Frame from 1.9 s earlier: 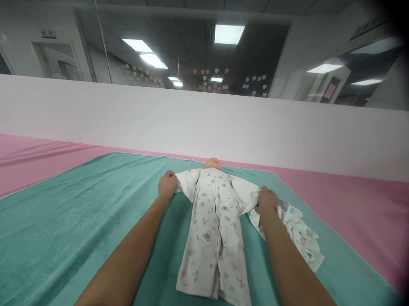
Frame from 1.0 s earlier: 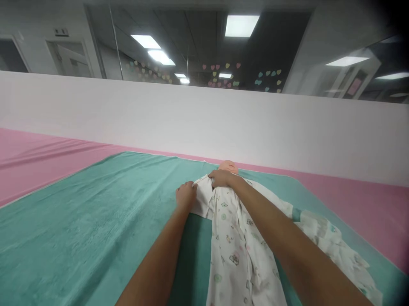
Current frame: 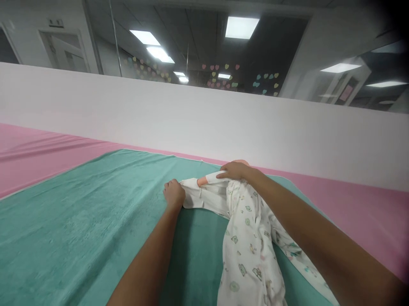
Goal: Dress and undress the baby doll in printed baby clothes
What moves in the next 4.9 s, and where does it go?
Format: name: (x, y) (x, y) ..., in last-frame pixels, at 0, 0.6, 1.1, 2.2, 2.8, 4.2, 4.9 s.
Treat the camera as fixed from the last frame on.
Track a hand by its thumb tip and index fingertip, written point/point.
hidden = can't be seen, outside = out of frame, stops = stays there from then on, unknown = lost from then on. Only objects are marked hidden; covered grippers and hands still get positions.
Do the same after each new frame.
baby doll with white cloth body: (243, 185) (240, 189) (234, 192) (243, 194) (235, 192) (226, 187) (235, 194)
white pastel-print baby shirt: (208, 197) (206, 199) (205, 203) (274, 204) (276, 205) (266, 207) (261, 207)
left hand: (178, 185)/(178, 185) (179, 185)/(179, 184) (188, 185)/(189, 183) (257, 196)/(254, 192) (252, 195)/(250, 190) (248, 189)/(244, 185) (236, 186)/(233, 180)
right hand: (217, 177)/(221, 176) (216, 178)/(218, 177) (204, 188)/(208, 186) (284, 203)/(286, 207) (295, 200)/(295, 205) (292, 206)/(289, 202) (261, 192)/(259, 187)

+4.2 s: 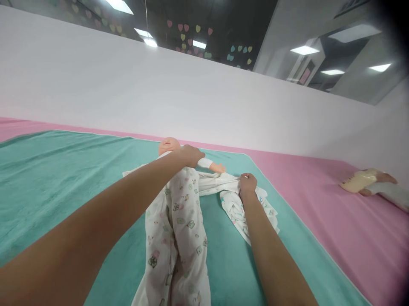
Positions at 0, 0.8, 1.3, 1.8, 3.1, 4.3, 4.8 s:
baby doll with white cloth body: (173, 168) (177, 174) (176, 193) stops
pastel-print baby pants: (178, 234) (178, 234) (177, 238) (179, 246) (177, 274) outside outside
white pastel-print baby shirt: (216, 184) (206, 184) (137, 193) stops
left hand: (201, 168)/(199, 165) (185, 166)/(185, 161) (167, 181)/(156, 180) (157, 193)/(145, 194) unknown
right hand: (242, 179)/(241, 176) (212, 170)/(212, 165) (186, 173)/(192, 176) (194, 180)/(203, 187) (200, 227)/(201, 227) outside outside

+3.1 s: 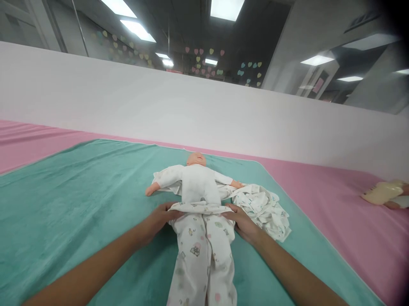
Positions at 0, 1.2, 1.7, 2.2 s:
pastel-print baby pants: (203, 251) (205, 276) outside outside
right hand: (222, 214)/(222, 215) (219, 294)/(222, 270) outside unknown

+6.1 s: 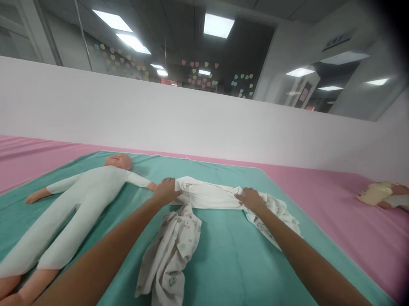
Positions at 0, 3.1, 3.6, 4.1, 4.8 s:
teal-print baby shirt: (276, 214) (276, 220) (322, 210) (335, 209) (297, 292)
right hand: (237, 193)/(241, 191) (295, 224)/(296, 226) (361, 194)/(353, 201) (387, 188)/(351, 192) (354, 231)/(320, 215)

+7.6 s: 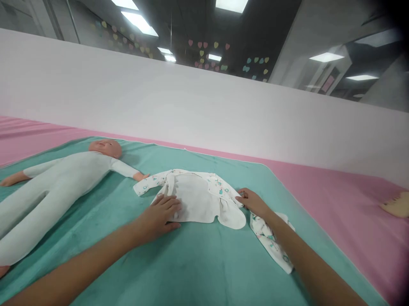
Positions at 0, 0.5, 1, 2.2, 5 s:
baby doll with white cloth body: (69, 178) (69, 178) (69, 178) (69, 178) (208, 206)
teal-print baby shirt: (195, 197) (194, 200) (192, 200) (194, 202) (169, 206)
left hand: (180, 218)/(185, 205) (175, 226)/(176, 231) unknown
right hand: (237, 193)/(237, 191) (236, 211)/(240, 204) (231, 202)/(235, 202) (232, 195)/(236, 200) unknown

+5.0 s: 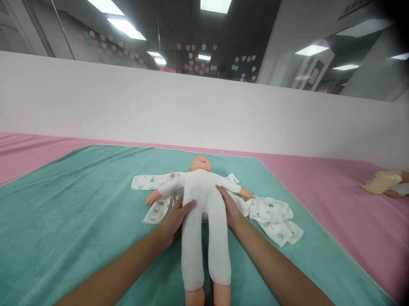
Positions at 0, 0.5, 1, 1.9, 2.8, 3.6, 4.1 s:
baby doll with white cloth body: (203, 196) (198, 199) (202, 200) (203, 199) (194, 195) (191, 193) (190, 190)
teal-print baby shirt: (169, 197) (172, 204) (172, 203) (173, 200) (168, 198) (167, 197) (167, 188)
left hand: (192, 200)/(192, 194) (170, 177)/(171, 178) unknown

